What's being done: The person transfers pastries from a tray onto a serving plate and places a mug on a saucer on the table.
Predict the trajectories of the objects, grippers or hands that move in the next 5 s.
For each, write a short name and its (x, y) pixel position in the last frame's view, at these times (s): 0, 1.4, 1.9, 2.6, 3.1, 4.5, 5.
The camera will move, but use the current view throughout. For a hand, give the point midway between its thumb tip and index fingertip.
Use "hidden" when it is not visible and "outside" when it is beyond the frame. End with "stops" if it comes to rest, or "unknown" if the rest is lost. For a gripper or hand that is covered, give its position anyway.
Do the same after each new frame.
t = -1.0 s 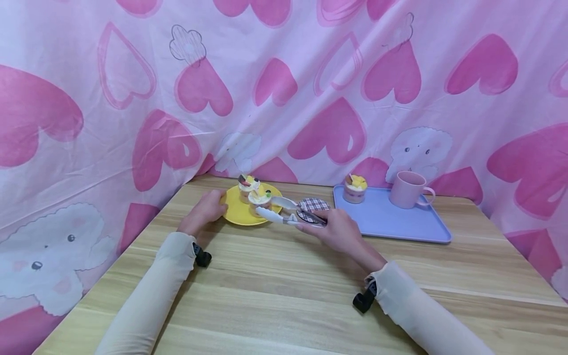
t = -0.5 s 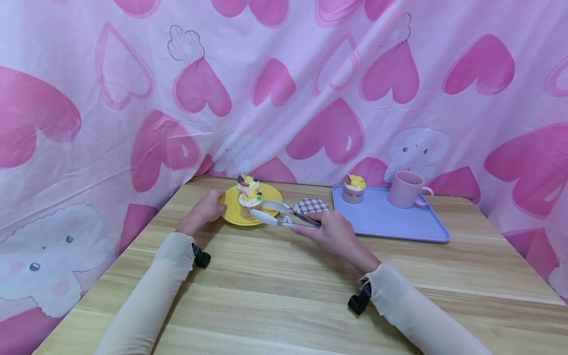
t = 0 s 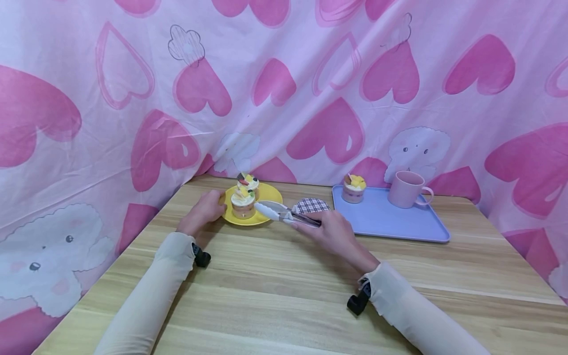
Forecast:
metal tongs with white tips: (290, 215) (326, 207) (350, 205) (362, 198) (376, 195) stops
right hand: (298, 221) (338, 213) (361, 216) (373, 209) (386, 204) (388, 209) (388, 209)

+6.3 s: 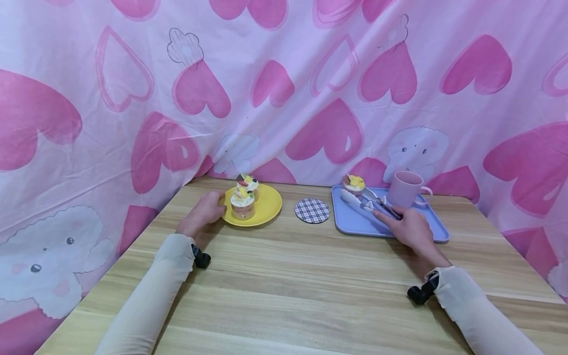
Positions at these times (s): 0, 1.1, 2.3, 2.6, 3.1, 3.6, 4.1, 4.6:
cream cupcake with fruit topping: (353, 187) (347, 184) (322, 185) (314, 186) (307, 188) (295, 190) (286, 191) (277, 191)
metal tongs with white tips: (374, 204) (367, 202) (344, 203) (336, 204) (328, 206) (317, 208) (309, 210) (299, 208)
right hand: (385, 210) (381, 207) (355, 208) (348, 208) (340, 210) (328, 212) (319, 212) (309, 212)

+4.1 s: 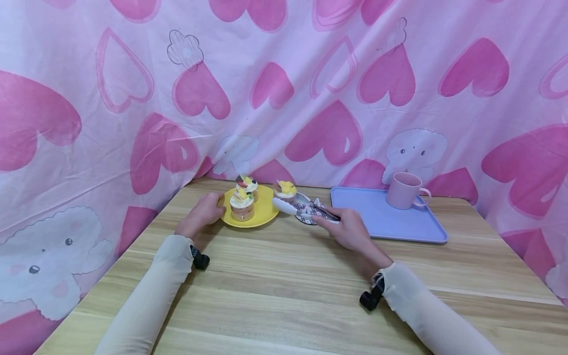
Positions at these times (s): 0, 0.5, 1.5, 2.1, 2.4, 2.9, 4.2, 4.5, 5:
cream cupcake with fruit topping: (285, 192) (276, 192) (267, 192) (266, 193) (266, 194) (264, 196) stops
metal tongs with white tips: (308, 211) (298, 209) (289, 207) (289, 208) (290, 209) (292, 212) (327, 210) (335, 212) (356, 212)
right hand: (318, 213) (308, 213) (298, 211) (297, 213) (299, 213) (305, 215) (338, 217) (346, 219) (369, 220)

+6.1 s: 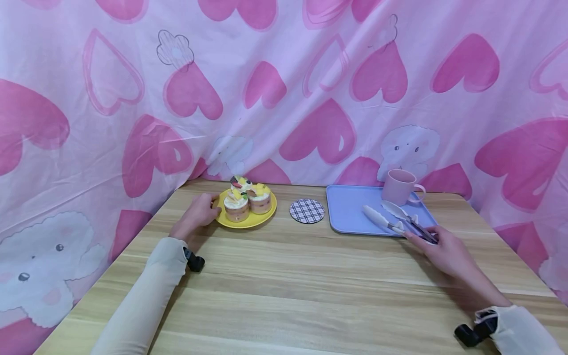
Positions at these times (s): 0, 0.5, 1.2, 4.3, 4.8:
metal tongs with white tips: (405, 223) (409, 227) (415, 237) (377, 213) (377, 213)
left hand: (218, 202) (218, 202) (218, 198) (301, 211) (300, 212)
right hand: (422, 233) (423, 240) (423, 254) (418, 185) (414, 186)

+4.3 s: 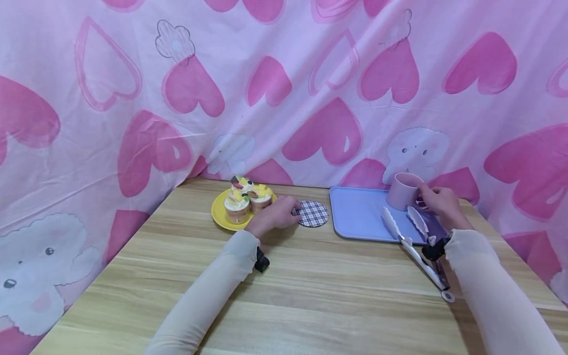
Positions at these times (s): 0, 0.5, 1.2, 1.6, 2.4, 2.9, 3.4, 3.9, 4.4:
pink mug: (405, 191) (402, 191) (397, 181) (387, 179) (363, 182) (348, 184) (336, 188) (324, 192) (316, 195)
right hand: (426, 189) (422, 190) (418, 178) (407, 176) (380, 177) (366, 180) (352, 181) (341, 184) (332, 187)

